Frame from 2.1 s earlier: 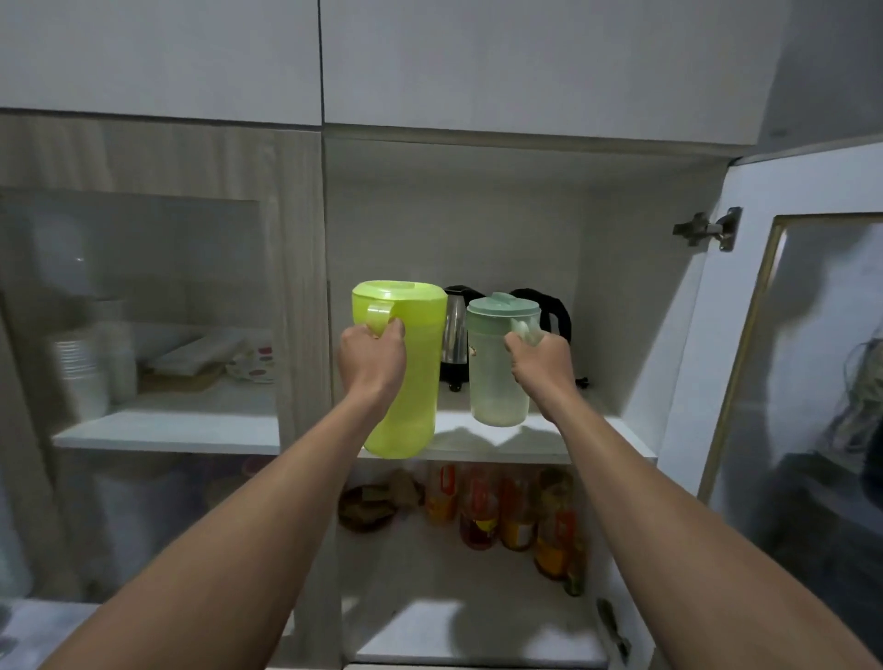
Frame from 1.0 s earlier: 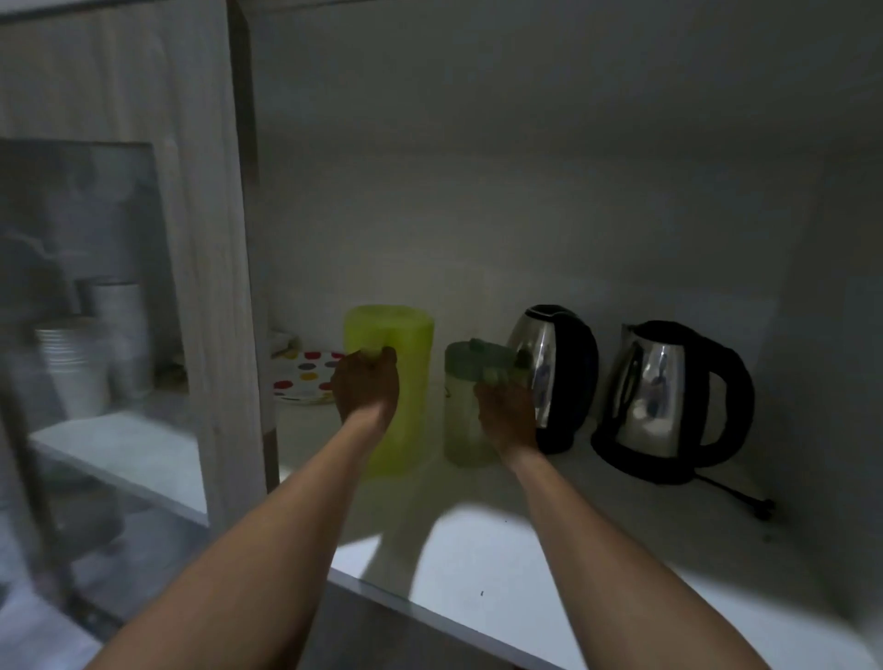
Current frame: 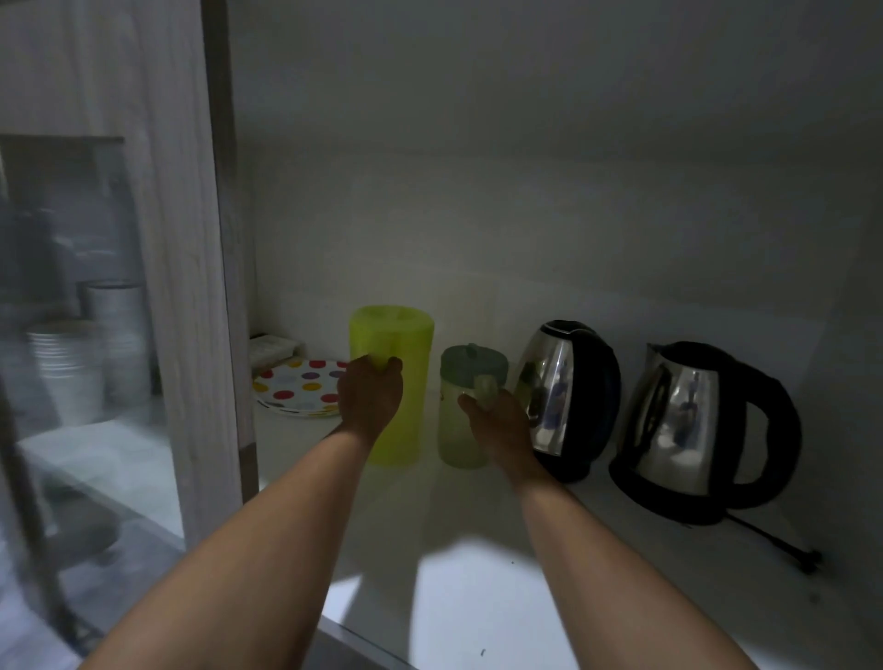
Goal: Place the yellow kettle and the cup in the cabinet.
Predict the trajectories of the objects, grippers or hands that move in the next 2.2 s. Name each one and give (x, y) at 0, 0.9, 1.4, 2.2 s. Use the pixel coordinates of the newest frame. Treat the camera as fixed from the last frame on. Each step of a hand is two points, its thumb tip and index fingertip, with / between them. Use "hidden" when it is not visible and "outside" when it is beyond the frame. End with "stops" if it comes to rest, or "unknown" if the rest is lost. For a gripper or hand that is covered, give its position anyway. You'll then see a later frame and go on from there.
yellow plastic pitcher: (395, 384) (357, 399) stops
clear pitcher with green lid: (470, 406) (452, 424) stops
left hand: (399, 359)/(385, 374) (389, 420)/(384, 382) outside/(63, 431) unknown
right hand: (459, 397)/(474, 404) (498, 473)/(552, 435) (275, 628)/(430, 509) unknown

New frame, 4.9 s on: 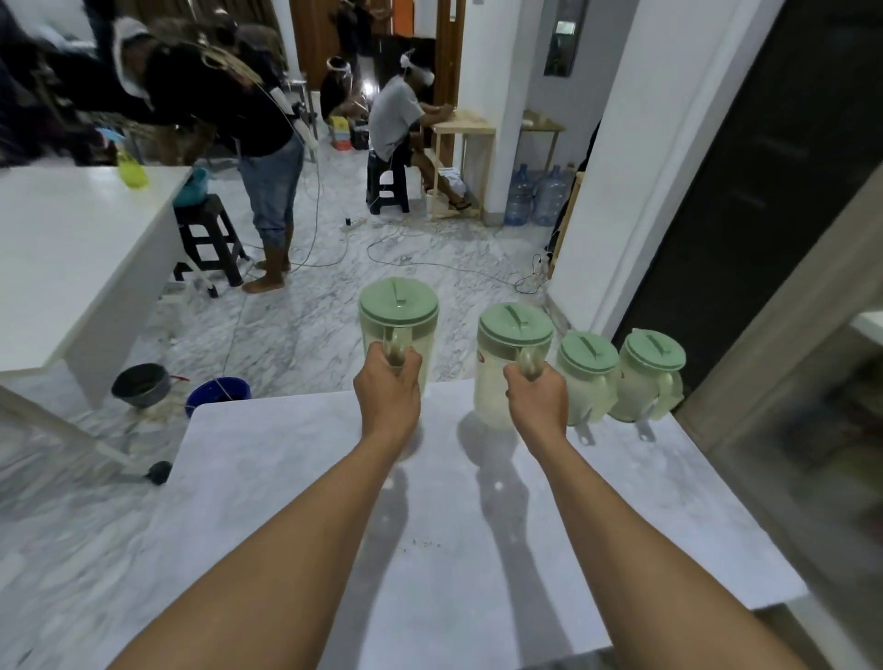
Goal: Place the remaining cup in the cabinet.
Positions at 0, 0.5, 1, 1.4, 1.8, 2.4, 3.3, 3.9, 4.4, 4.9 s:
clear pitcher with green lid: (399, 336) (408, 271) (636, 296) hidden hidden hidden hidden hidden hidden hidden
clear pitcher with green lid: (512, 363) (569, 344) outside hidden hidden hidden hidden hidden hidden hidden
left hand: (409, 348)/(404, 365) (392, 278)/(389, 300) (636, 317)/(616, 351) unknown
right hand: (511, 368)/(514, 382) (578, 334)/(573, 355) unknown

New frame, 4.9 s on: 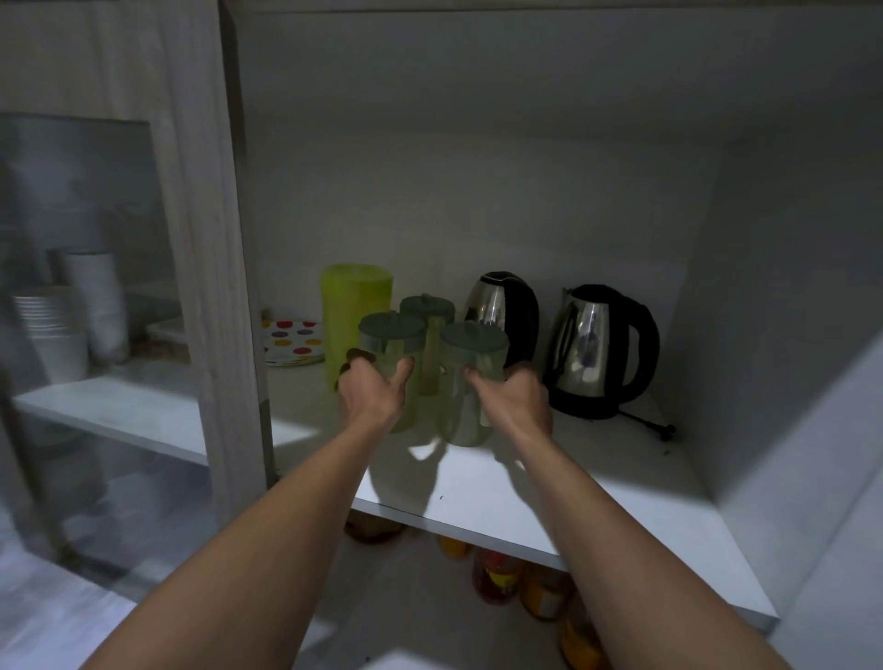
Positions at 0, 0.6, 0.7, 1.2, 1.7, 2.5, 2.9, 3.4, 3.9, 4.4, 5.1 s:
left hand: (408, 355)/(376, 370) (268, 367)/(245, 339) (165, 384)/(148, 356) outside outside outside outside outside outside outside unknown
right hand: (467, 366)/(499, 381) (343, 360)/(397, 321) (265, 374)/(330, 328) outside outside outside outside outside outside outside unknown

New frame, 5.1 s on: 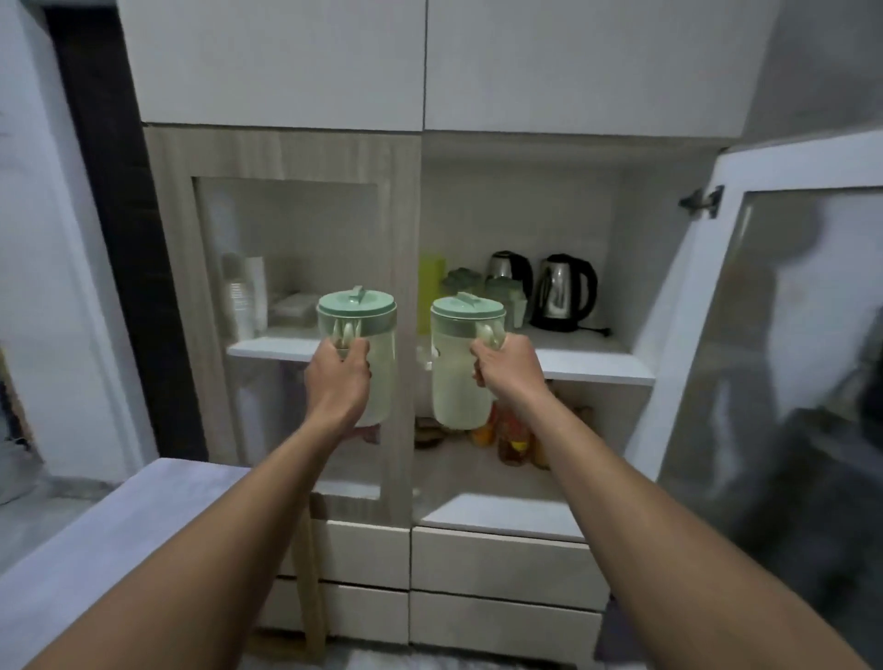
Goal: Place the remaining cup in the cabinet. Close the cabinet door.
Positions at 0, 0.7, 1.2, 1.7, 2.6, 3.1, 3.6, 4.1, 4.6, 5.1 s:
clear pitcher with green lid: (359, 356) (538, 321) (555, 302) (568, 307) (564, 305) stops
clear pitcher with green lid: (465, 361) (633, 342) (624, 314) (620, 307) (611, 303) stops
glass-paneled cabinet door: (780, 407) (780, 407) (780, 407) (780, 407) (780, 407) (780, 407) (780, 407) (780, 407) (780, 407) outside
left hand: (362, 335)/(364, 350) (541, 302)/(542, 315) (557, 287)/(559, 298) (568, 295)/(571, 301) (568, 300)/(565, 310) (574, 292)/(554, 294) (604, 257)/(595, 259) (758, 203)/(755, 198) outside outside
right hand: (475, 347)/(474, 359) (646, 328)/(643, 340) (637, 307)/(635, 318) (622, 303)/(620, 314) (605, 307)/(605, 316) (608, 296)/(631, 295) (642, 274)/(655, 265) (873, 210)/outside outside outside

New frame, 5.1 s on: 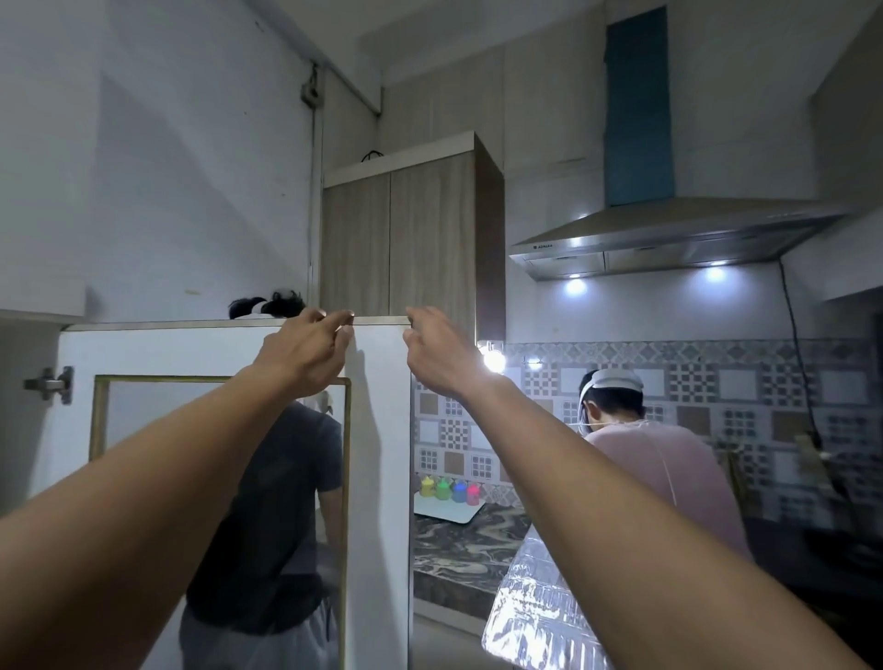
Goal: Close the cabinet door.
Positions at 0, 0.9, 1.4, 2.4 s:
glass-paneled cabinet door: (228, 525) outside outside outside
left hand: (345, 323)/(346, 313) outside unknown
right hand: (416, 332)/(414, 313) outside outside outside

